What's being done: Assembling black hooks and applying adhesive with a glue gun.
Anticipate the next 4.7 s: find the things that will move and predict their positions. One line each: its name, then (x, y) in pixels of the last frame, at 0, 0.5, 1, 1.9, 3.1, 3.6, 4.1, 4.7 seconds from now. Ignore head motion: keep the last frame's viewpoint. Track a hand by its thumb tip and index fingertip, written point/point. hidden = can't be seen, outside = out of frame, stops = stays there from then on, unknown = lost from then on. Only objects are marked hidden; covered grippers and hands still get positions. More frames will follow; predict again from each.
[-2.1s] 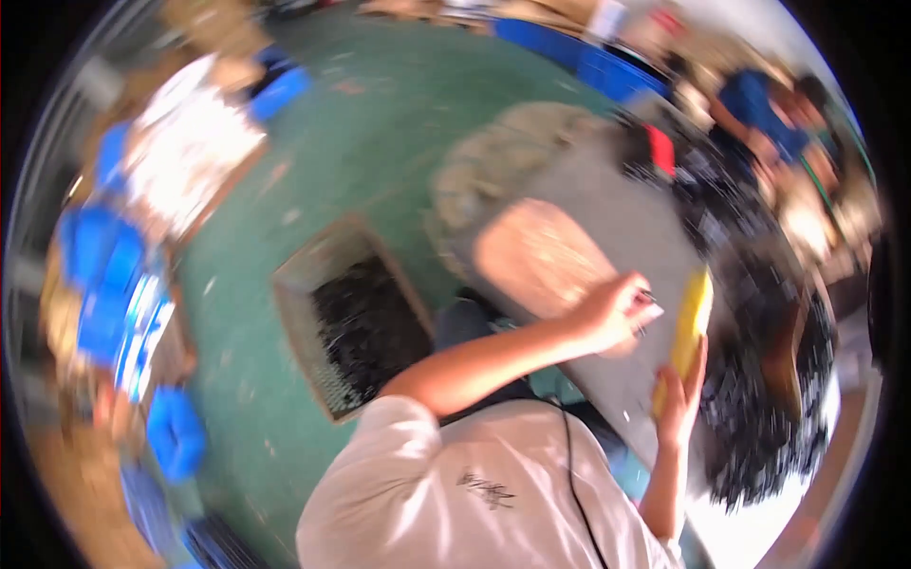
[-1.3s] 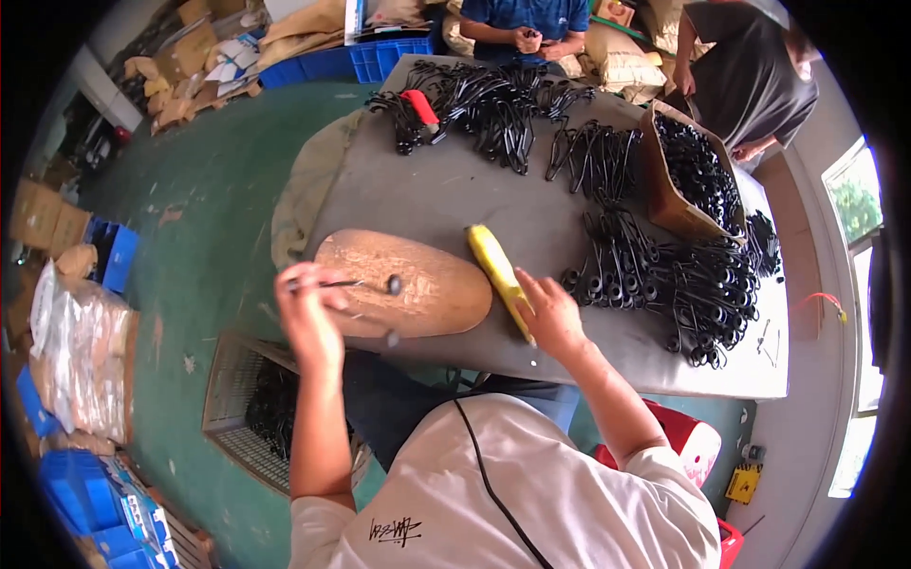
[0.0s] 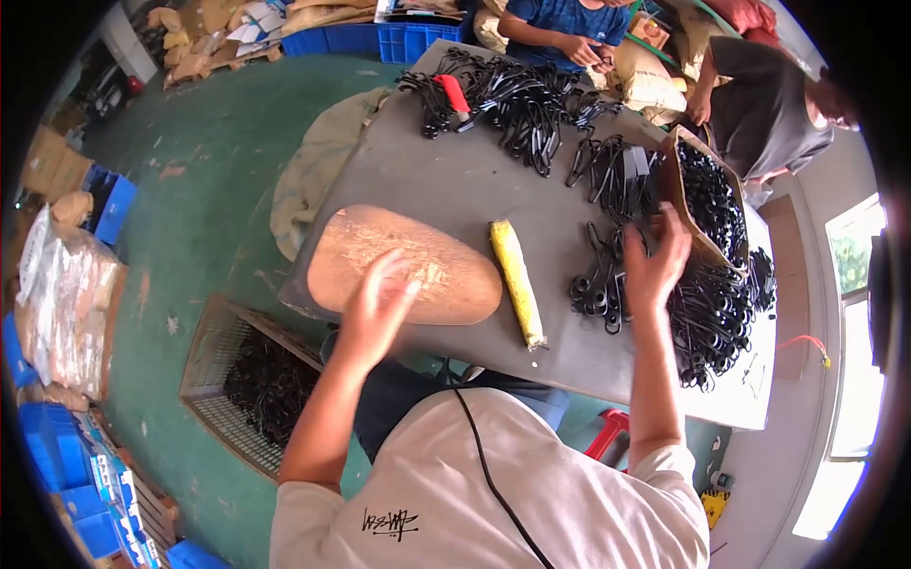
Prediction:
yellow tape-wrapped stick: (517, 283) (517, 272) (540, 294) (537, 257) (492, 291) (492, 291) (498, 292) (541, 255)
black cord hook: (639, 199) (461, 261) (466, 251) (466, 257) hidden hidden hidden hidden
black cord hook: hidden hidden hidden hidden hidden (618, 244) (464, 257) (459, 247)
left hand: (407, 286)/(395, 252) (454, 241)/(459, 238) (460, 233)/(448, 236) (480, 261)/(465, 251) (378, 283)/(362, 256) (415, 291)/(402, 264) (456, 226)/(462, 229) (453, 235)/(441, 235)
right hand: (628, 235)/(660, 209) (510, 309)/(533, 266) (537, 312)/(550, 277) (527, 302)/(551, 253) (598, 263)/(621, 245) (619, 256)/(631, 243) (495, 314)/(511, 260) (530, 304)/(553, 249)

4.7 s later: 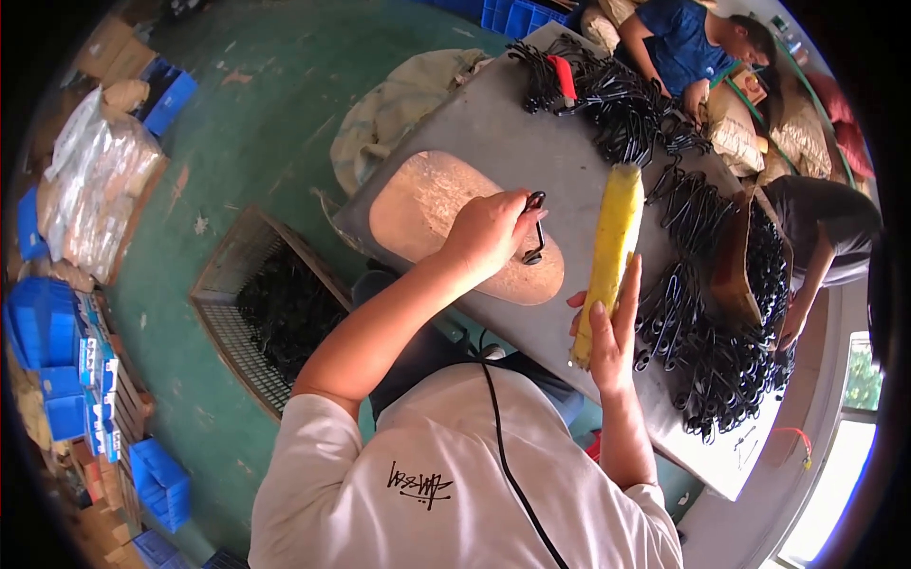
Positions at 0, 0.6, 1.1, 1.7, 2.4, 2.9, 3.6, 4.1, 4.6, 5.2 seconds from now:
yellow tape-wrapped stick: (609, 262) (638, 263) (571, 267) (542, 265) (575, 273) (567, 287) (567, 268) (618, 269) (553, 265) (543, 274)
black cord hook: (538, 228) (540, 234) (550, 239) (246, 284) hidden hidden hidden hidden hidden hidden
black cord hook: hidden hidden hidden hidden (540, 228) (524, 226) (541, 232) (553, 241) (465, 235) hidden
left hand: (536, 214)/(524, 209) (552, 244)/(535, 230) (552, 248)/(538, 238) (244, 278)/(241, 273) (541, 236)/(540, 235) (526, 208)/(521, 209) (540, 221)/(536, 215) (560, 254)/(545, 245) (455, 230)/(445, 214) (269, 260)/(251, 244)
right hand: (590, 305)/(624, 260) (615, 303)/(650, 262) (561, 302)/(580, 262) (649, 329)/(676, 315) (551, 296)/(575, 258) (567, 297)/(569, 282) (558, 292)/(582, 250) (584, 305)/(628, 266) (566, 294)/(582, 261) (684, 280)/(703, 274)

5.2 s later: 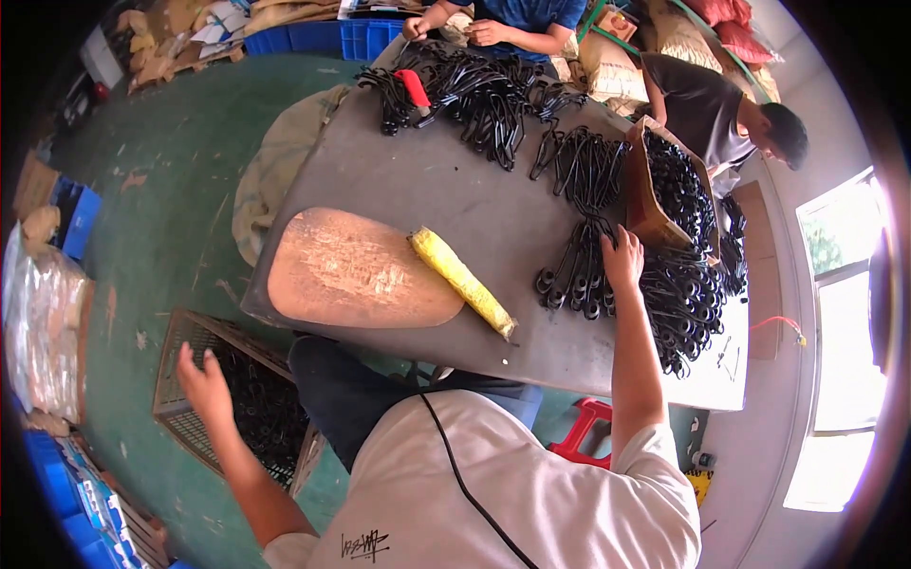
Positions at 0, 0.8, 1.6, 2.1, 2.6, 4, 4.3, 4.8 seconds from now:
yellow tape-wrapped stick: (463, 282) (469, 286) (518, 250) (487, 270) (480, 274) (484, 282) (484, 282) (486, 271)
black cord hook: (605, 239) (447, 252) (423, 246) (416, 253) (446, 259) hidden hidden hidden
black cord hook: hidden hidden hidden hidden hidden (599, 250) (511, 266) (421, 257)
left hand: (203, 356)/(183, 345) (450, 245)/(451, 231) (416, 234)/(404, 234) (414, 236)/(406, 234) (457, 266)/(443, 259) (377, 301)/(365, 275) (466, 280)/(459, 251) (419, 236)/(418, 239)
right hand: (603, 237)/(621, 224) (455, 305)/(479, 253) (505, 292)/(532, 239) (485, 296)/(497, 253) (478, 304)/(496, 258) (588, 259)/(612, 248) (511, 292)/(532, 252) (490, 309)/(508, 270)

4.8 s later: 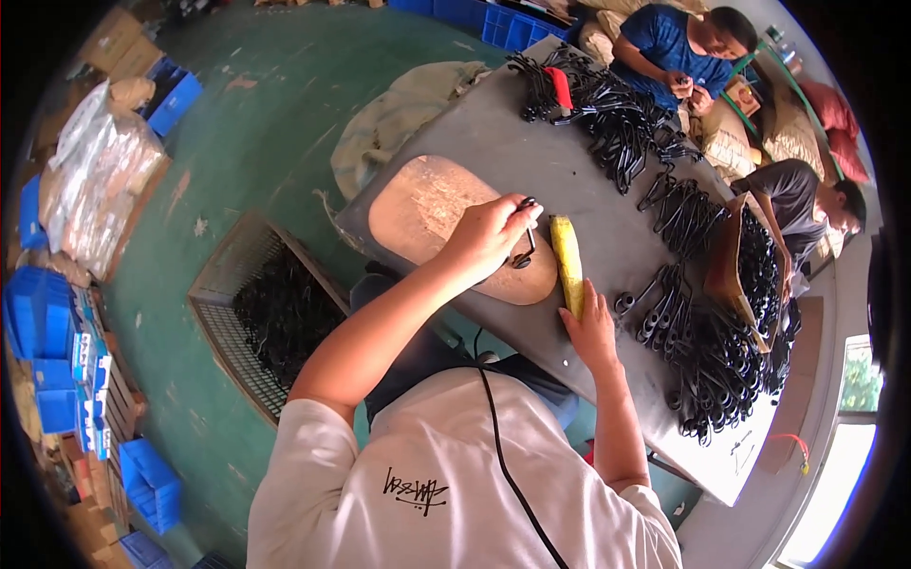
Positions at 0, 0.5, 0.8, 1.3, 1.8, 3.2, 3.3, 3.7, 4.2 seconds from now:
yellow tape-wrapped stick: (569, 273) (609, 255) (554, 275) (564, 269) (571, 281) (571, 281) (571, 281) (571, 281) (571, 273)
black cord hook: (528, 233) (528, 226) (531, 230) (538, 242) (411, 235) hidden hidden hidden hidden
black cord hook: hidden hidden hidden hidden hidden (676, 289) (675, 284) (659, 260) (539, 240)
left hand: (535, 214)/(530, 217) (528, 212)/(514, 207) (535, 210)/(526, 209) (546, 240)/(531, 229) (395, 213)/(392, 204) (485, 277)/(486, 252) (484, 277)/(486, 253) (537, 287)/(536, 256) (552, 235)/(561, 242)
right hand: (562, 310)/(589, 279) (588, 302)/(632, 260) (546, 307)/(569, 268) (547, 321)/(579, 278) (580, 292)/(592, 267) (674, 288)/(690, 284) (679, 287)/(688, 285) (658, 280)/(665, 271) (551, 296)/(575, 259)

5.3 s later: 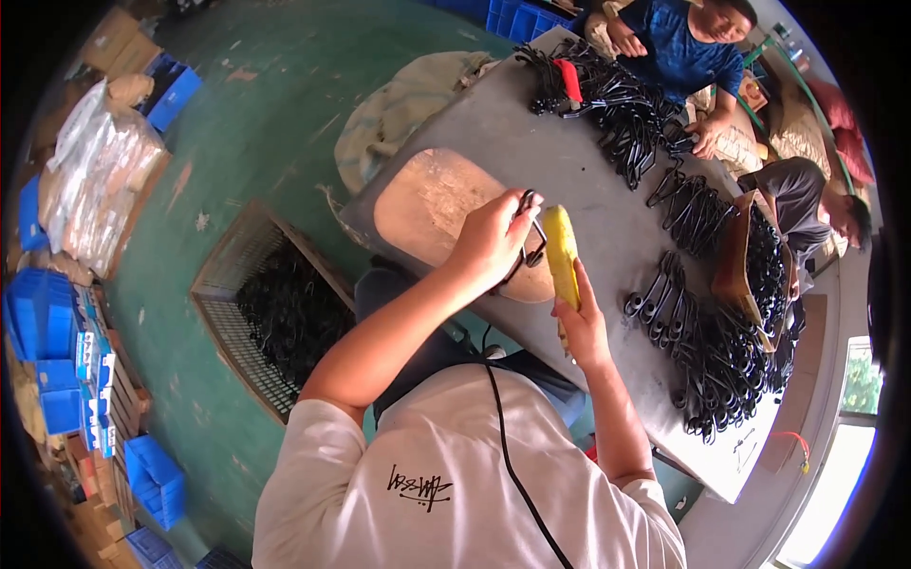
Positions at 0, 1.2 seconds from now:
yellow tape-wrapped stick: (564, 276) (582, 267)
left hand: (540, 216)/(534, 211) (246, 281)/(227, 274)
right hand: (558, 311)/(576, 271) (623, 300)/(625, 284)

